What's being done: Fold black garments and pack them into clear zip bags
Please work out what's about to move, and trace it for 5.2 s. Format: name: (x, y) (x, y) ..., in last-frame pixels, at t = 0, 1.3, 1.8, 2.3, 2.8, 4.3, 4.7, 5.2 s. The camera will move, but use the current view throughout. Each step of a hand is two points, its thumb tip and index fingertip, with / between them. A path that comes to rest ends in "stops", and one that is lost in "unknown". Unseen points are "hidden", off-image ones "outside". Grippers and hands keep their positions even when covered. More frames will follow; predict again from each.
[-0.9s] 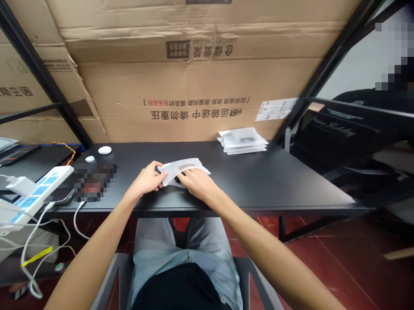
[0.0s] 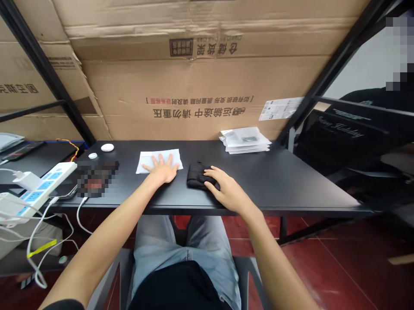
frosted zip bag: (159, 161) (144, 149) stops
black garment: (201, 176) (194, 172) (189, 172) (184, 172) (186, 182) (185, 175) (189, 181) (189, 181)
left hand: (179, 162)/(172, 154) (165, 176)/(159, 157) (159, 168)/(158, 167) (156, 167)/(158, 160) (143, 196)/(144, 190) (172, 186)/(170, 168) (167, 184)/(167, 170) (170, 176)/(172, 170)
right hand: (205, 182)/(202, 175) (210, 181)/(205, 180) (210, 179)/(208, 180) (213, 168)/(210, 166) (229, 188)/(225, 186) (196, 194)/(197, 171) (221, 162)/(221, 149) (251, 139)/(249, 138)

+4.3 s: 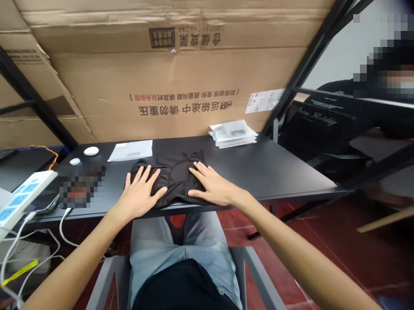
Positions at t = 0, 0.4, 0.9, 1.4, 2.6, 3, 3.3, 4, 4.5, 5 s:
frosted zip bag: (232, 130) (232, 130) (226, 133) (180, 161) (181, 168) (181, 172) (181, 170) (180, 169) (153, 148) (135, 149)
left hand: (164, 187)/(161, 168) (159, 186)/(158, 171) (160, 177)/(162, 170) (174, 172)/(176, 172) (197, 176)/(195, 179) (153, 183)/(151, 186) (171, 180)/(170, 180) (166, 172)/(155, 185) (136, 147)/(131, 150) (123, 146)/(118, 141)
right hand: (189, 193)/(189, 169) (212, 158)/(211, 145) (239, 133)/(237, 133) (189, 169)/(185, 170) (212, 176)/(210, 181) (211, 176)/(209, 181) (212, 176)/(211, 179) (184, 181)/(177, 178) (196, 177)/(183, 170) (207, 172)/(204, 164)

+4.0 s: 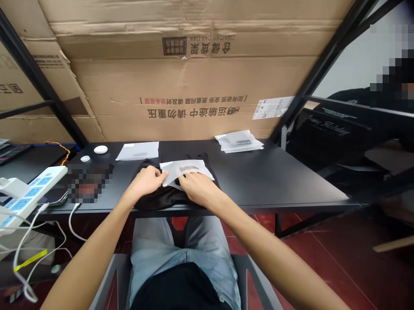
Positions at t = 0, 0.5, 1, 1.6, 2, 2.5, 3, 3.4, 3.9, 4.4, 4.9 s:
frosted zip bag: (186, 171) (160, 149) (142, 149) stops
black garment: hidden (185, 170) (195, 170) (193, 172) (203, 172) (186, 170) (180, 167) (174, 171) (179, 167) (183, 183) (187, 180)
left hand: (171, 172)/(160, 185) (144, 147)/(139, 149) (131, 145)/(126, 141) (191, 169)/(190, 166) (204, 174)/(207, 169) (163, 171)/(164, 164) (155, 160)/(155, 151) (139, 169)/(139, 159) (149, 162)/(150, 161) (150, 204)/(158, 186) (158, 177)/(160, 171)
right hand: (188, 182)/(181, 179) (201, 178)/(190, 171) (212, 174)/(209, 167) (219, 176)/(210, 176) (213, 179)/(211, 176) (209, 179)/(208, 178) (209, 179)/(208, 178) (211, 174)/(208, 174) (210, 159)/(208, 158) (221, 199)/(214, 192) (217, 178)/(210, 174)

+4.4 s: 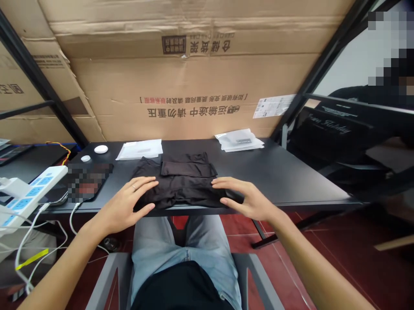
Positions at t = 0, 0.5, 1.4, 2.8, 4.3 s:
frosted zip bag: (238, 139) (238, 139) (238, 139) (234, 139) (182, 167)
black garment: (183, 182) (188, 179) (192, 176) (173, 186) (173, 186)
left hand: (150, 203)/(158, 185) (158, 176)/(160, 170) (166, 183)/(162, 167) (164, 186)/(160, 169) (210, 174)/(210, 172)
right hand: (222, 199)/(214, 191) (218, 177)/(211, 173) (194, 190)/(194, 171) (252, 146)/(249, 144) (214, 174)/(211, 176)

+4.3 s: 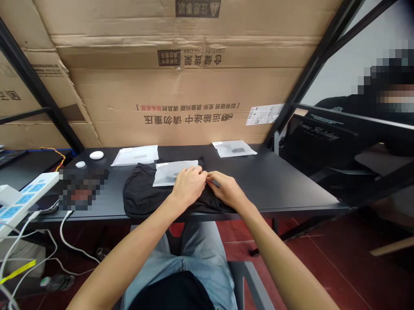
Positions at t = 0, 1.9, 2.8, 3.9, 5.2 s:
frosted zip bag: (176, 173) (181, 173) (137, 152) (135, 154) (135, 154)
black garment: hidden hidden (202, 170) (198, 174) (172, 172)
left hand: (204, 179)/(204, 178) (168, 173)/(160, 183) (127, 146)/(120, 143) (196, 176)/(195, 169) (141, 163)/(138, 156)
right hand: (208, 180)/(205, 181) (188, 182)/(181, 180) (214, 174)/(206, 167) (210, 181)/(209, 180) (209, 181)/(206, 180)

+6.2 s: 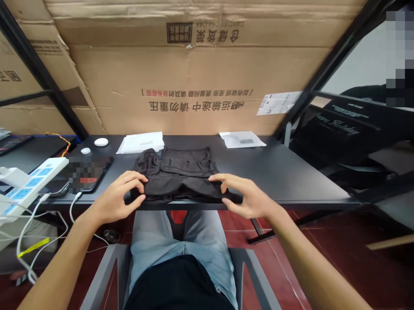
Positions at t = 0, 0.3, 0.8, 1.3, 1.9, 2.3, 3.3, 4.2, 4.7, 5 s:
frosted zip bag: (242, 139) (242, 139) (242, 139) (242, 139) (242, 139) (243, 139) (186, 160) (182, 166) (183, 165) (187, 164)
left hand: (144, 194)/(144, 191) (146, 202)/(153, 190) (168, 174)/(171, 169) (169, 147)/(171, 137) (168, 188)/(162, 163) (167, 187)/(162, 164) (178, 171)/(184, 160) (203, 179)/(203, 176) (204, 174)/(205, 177) (172, 173)/(173, 176)
right hand: (223, 197)/(225, 196) (220, 208)/(225, 204) (214, 179)/(211, 176) (205, 137)/(206, 135) (185, 193)/(186, 169) (239, 148)/(233, 136) (188, 166)/(189, 169) (214, 175)/(214, 179) (212, 175)/(215, 181) (213, 175)/(217, 180)

